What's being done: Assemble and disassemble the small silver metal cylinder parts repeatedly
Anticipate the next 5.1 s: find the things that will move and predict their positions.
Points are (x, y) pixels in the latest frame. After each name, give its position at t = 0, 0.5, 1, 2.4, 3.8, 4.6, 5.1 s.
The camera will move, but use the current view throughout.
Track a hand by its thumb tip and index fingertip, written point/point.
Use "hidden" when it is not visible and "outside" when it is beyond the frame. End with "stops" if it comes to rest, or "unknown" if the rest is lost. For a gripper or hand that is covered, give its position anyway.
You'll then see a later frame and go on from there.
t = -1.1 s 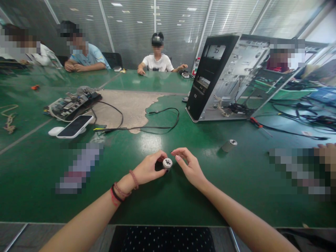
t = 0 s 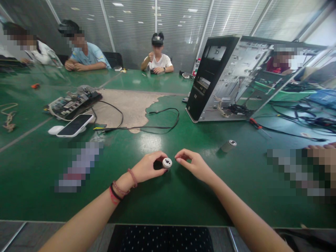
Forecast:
silver metal cylinder: (167, 164) (167, 164) (167, 164) (240, 164) stops
tiny metal ring: (176, 160) (174, 170) hidden (176, 171) (176, 170) (243, 159) (243, 159)
left hand: (166, 170)/(169, 161) (166, 170)/(169, 162) (158, 166)/(167, 159) (157, 161)/(162, 159) stops
right hand: (178, 159)/(176, 160) (178, 169)/(174, 170) (169, 172)/(167, 161) (237, 167)/(242, 161) (178, 171)/(177, 171) (246, 162)/(244, 159) (245, 159)/(244, 155)

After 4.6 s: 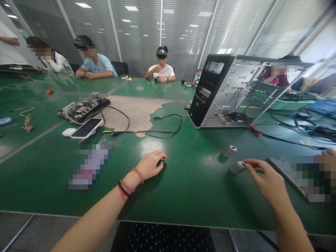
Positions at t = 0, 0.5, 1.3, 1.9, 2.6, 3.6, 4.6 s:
silver metal cylinder: (230, 151) (230, 151) (231, 150) (187, 153) (173, 164) (180, 163) (180, 162)
right hand: (246, 166)/(245, 163) (245, 163)/(245, 159) (231, 152)/(229, 146) (188, 160)/(184, 149) (174, 172)/(174, 157) (182, 158)/(178, 158) (182, 158)/(179, 158)

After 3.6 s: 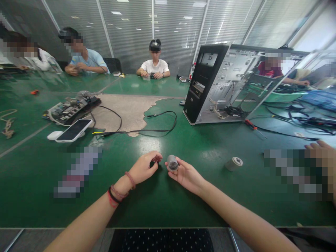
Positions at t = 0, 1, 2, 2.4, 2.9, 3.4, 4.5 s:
silver metal cylinder: (173, 164) (173, 163) (165, 169) (163, 171) (165, 168) (167, 168) (165, 163)
left hand: (157, 163)/(163, 160) (157, 165)/(163, 165) (156, 166)/(162, 166) (157, 167)/(164, 162) (162, 175)/(169, 163) (163, 173)/(167, 159) (163, 169)/(165, 159)
right hand: (175, 158)/(171, 159) (175, 159)/(172, 158) (166, 166)/(166, 158) (164, 172)/(161, 163) (166, 174)/(166, 158) (168, 175)/(168, 161) (170, 175)/(170, 157)

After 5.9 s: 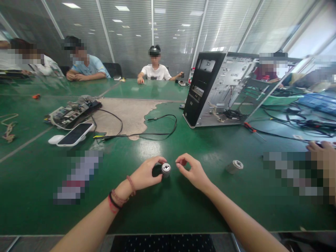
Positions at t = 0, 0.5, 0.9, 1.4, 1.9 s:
silver metal cylinder: (166, 170) (166, 170) (166, 170) (173, 162) (226, 148)
tiny metal ring: (177, 163) (172, 174) stops
left hand: (160, 175)/(167, 164) (154, 166)/(162, 162) (155, 165)/(161, 162) (155, 165)/(161, 163) (155, 167)/(161, 166)
right hand: (178, 164)/(176, 164) (175, 175)/(173, 174) (168, 177)/(166, 164) (172, 168)/(171, 159) (224, 149)/(225, 144)

